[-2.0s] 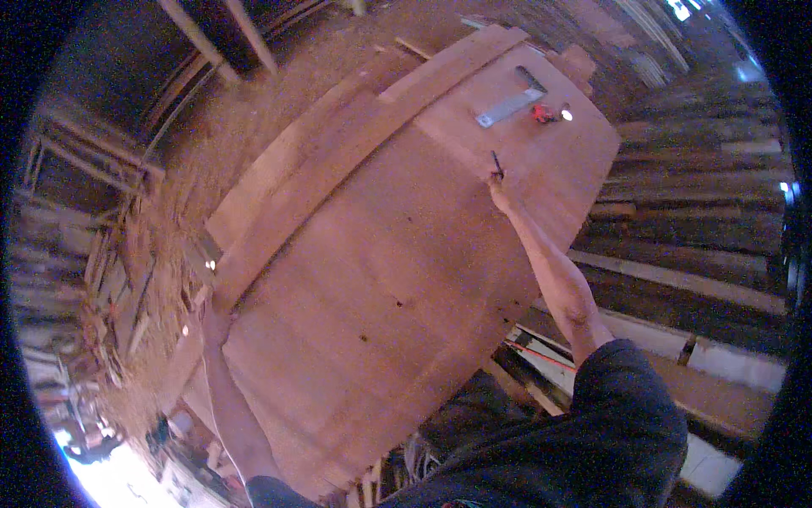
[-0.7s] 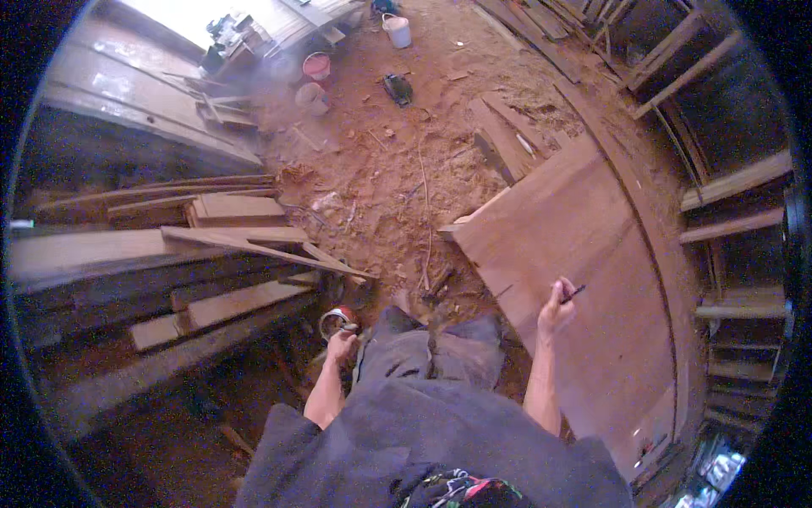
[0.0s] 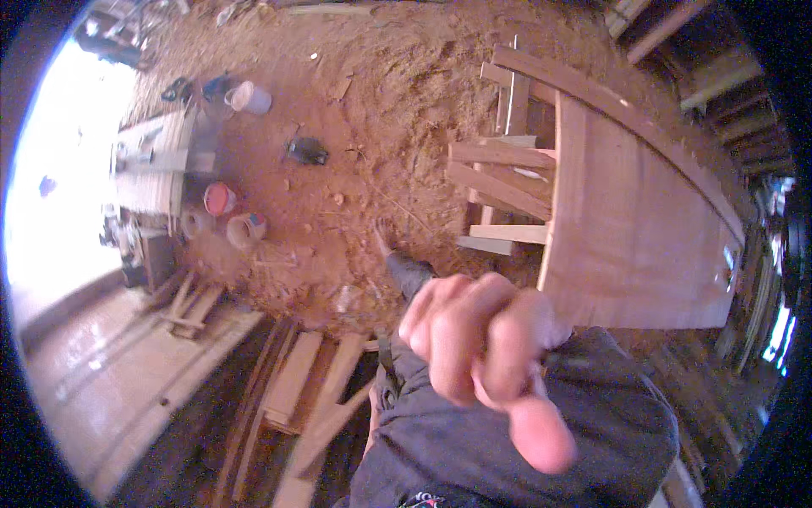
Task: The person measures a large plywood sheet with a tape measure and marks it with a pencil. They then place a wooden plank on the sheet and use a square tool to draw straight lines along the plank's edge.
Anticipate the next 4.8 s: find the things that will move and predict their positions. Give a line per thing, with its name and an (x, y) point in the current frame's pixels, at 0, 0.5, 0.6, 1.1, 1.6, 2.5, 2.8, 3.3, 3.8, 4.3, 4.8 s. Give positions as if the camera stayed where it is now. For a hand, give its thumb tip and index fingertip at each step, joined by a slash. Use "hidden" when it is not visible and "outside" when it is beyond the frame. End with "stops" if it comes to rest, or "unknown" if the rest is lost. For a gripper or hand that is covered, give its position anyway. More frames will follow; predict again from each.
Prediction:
black pencil: (613, 179) outside outside hidden hidden (579, 13) (583, 38) (615, 69) (621, 60) (638, 70) (629, 126)
left hand: (382, 373)/(378, 370) (246, 235)/(244, 234) (254, 220)/(253, 219) (277, 54)/(277, 54) outside outside outside (637, 29)/(634, 29) (687, 114)/(686, 116) (699, 144)/(700, 154) (698, 186)/(699, 208)
right hand: (552, 440)/(491, 387) outside outside unknown

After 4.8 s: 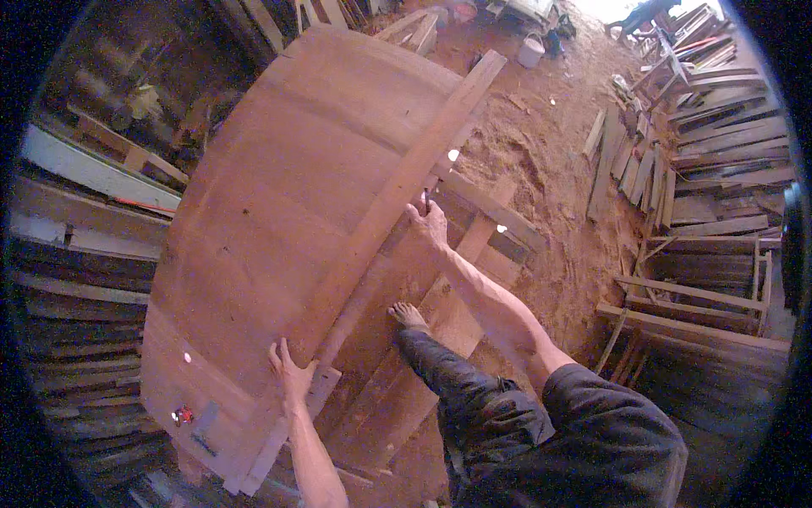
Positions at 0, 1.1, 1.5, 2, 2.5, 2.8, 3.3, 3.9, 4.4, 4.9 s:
black pencil: (428, 201) (391, 204) (404, 223) (412, 219) (464, 160) (455, 158) (458, 162) (460, 164) (459, 163) (450, 167)
long narrow wooden plank: (357, 251) (344, 241) (356, 257) (358, 257) (363, 254) (368, 242) (373, 243) (375, 244) (375, 242) (369, 235)
left hand: (314, 363)/(283, 339) (296, 380)/(271, 360) (301, 391)/(278, 371) (303, 391)/(279, 370) (322, 361)/(293, 336) (318, 371)/(291, 349) (322, 372)/(296, 349) (324, 377)/(296, 354) (323, 372)/(296, 351) (314, 379)/(287, 356)
right hand: (409, 207)/(419, 206) (372, 207)/(387, 207) (384, 227)/(396, 227) (395, 218)/(409, 221) (443, 159)/(456, 163) (435, 155)/(446, 158) (436, 160)/(443, 161) (436, 162)/(443, 164) (435, 160)/(443, 163) (429, 159)/(429, 162)

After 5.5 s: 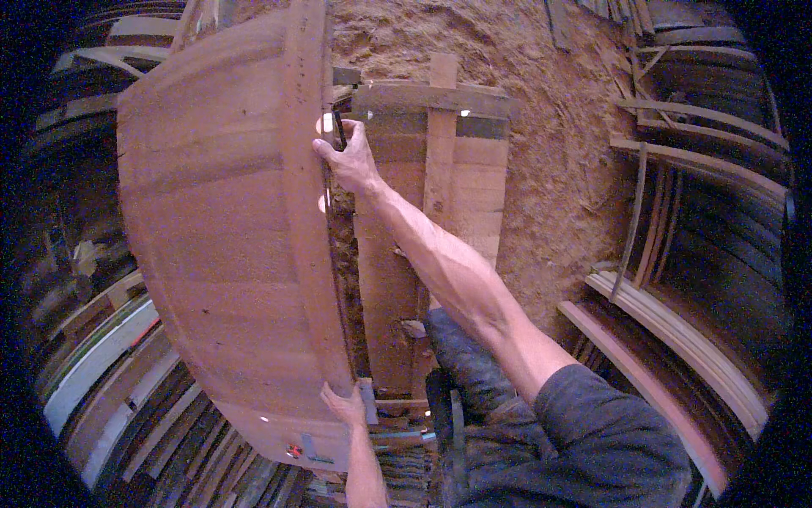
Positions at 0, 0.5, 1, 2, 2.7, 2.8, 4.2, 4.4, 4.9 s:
black pencil: (340, 130) (334, 135) (336, 133) (332, 144) (336, 148) (337, 147) (342, 143) (344, 143) (352, 136)
long narrow wooden plank: (312, 251) (312, 255) (311, 255) (311, 258) (313, 257) (312, 257) (315, 258) (318, 259) (324, 264)
right hand: (314, 142)/(332, 126) (312, 145)/(329, 127) (314, 143)/(323, 128) (315, 158)/(326, 140) (316, 163)/(328, 146) (316, 164)/(326, 146) (318, 162)/(327, 145) (319, 163)/(328, 145) (321, 149)/(340, 136)

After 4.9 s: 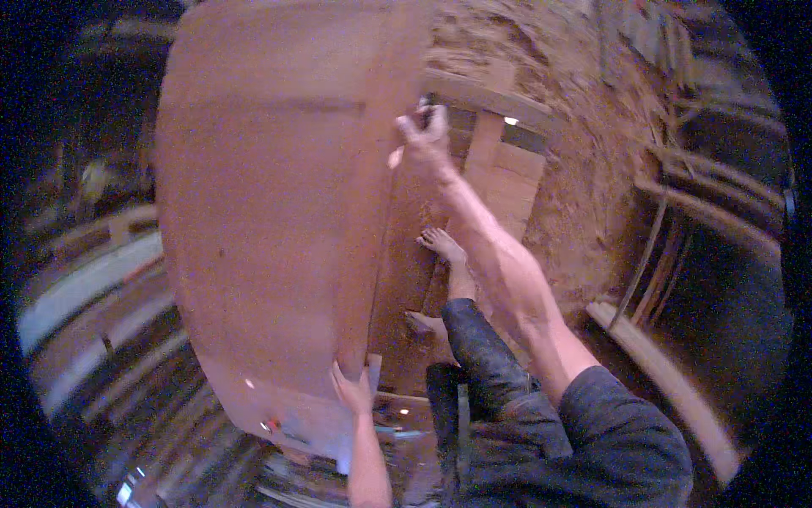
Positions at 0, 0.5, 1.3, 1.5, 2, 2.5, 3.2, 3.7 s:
black pencil: (429, 109) (464, 64) (354, 325) (342, 382) (335, 398) (326, 405) stops
long narrow wooden plank: (363, 229) (388, 269) (368, 301) (356, 316) (338, 327) (327, 334) stops
left hand: (366, 371)/(334, 362) (363, 396)/(354, 410) (367, 417)/(369, 410) (363, 417)/(364, 411) (350, 420)/(351, 416) (343, 424)/(346, 411) (342, 424)/(343, 416) (342, 416)/(343, 408)
right hand: (397, 113)/(416, 107) (451, 68)/(442, 65) (370, 335)/(359, 323) (366, 387)/(345, 380) (348, 397)/(329, 399) (345, 405)/(323, 405) stops

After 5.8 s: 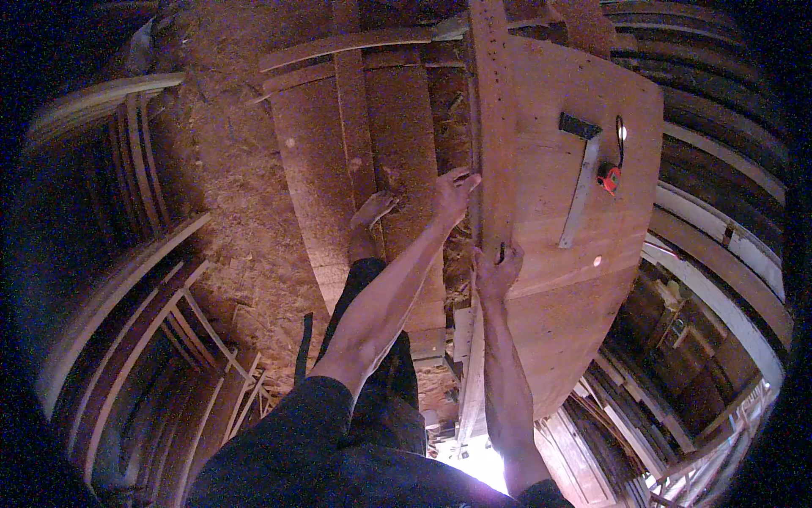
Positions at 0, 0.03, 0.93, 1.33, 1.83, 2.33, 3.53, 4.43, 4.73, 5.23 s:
black pencil: (501, 251) (502, 252) (441, 302) (394, 373) (389, 374) (421, 395) (450, 418) stops
long narrow wooden plank: (492, 290) (493, 290) (448, 314) (428, 275) (456, 354) (471, 362) (468, 370) stops
left hand: (479, 177)/(471, 172) (480, 178)/(472, 172) (442, 166)/(437, 142) (434, 137)/(420, 127) (466, 352)/(485, 338) (462, 385)/(486, 387) stops
right hand: (478, 250)/(508, 240) (478, 250)/(508, 241) (440, 296)/(441, 297) (392, 368)/(385, 370) (395, 376)/(389, 369) (430, 396)/(422, 389) (462, 419)/(456, 413) stops

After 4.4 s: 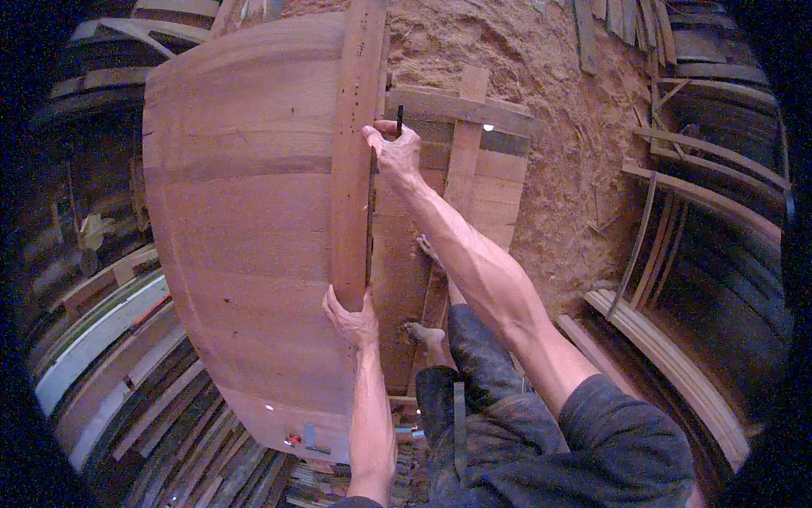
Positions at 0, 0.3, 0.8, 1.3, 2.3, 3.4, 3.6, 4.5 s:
black pencil: (400, 119) (400, 120) (397, 122) (394, 123) (404, 120) (417, 61) (391, 149) (335, 423)
long narrow wooden plank: (349, 246) (349, 248) (347, 251) (345, 252) (353, 250) (386, 331) (383, 329) (353, 374)
left hand: (369, 290)/(330, 285) (368, 291)/(330, 285) (369, 291)/(330, 286) (368, 290)/(329, 286) (360, 322)/(331, 329) (369, 423)/(375, 414) stops
right hand: (365, 127)/(375, 127) (366, 128)/(375, 128) (363, 129)/(374, 127) (364, 129)/(374, 128) (363, 134)/(381, 136) (409, 62)/(415, 54) (400, 56)/(403, 44) (347, 425)/(341, 417)

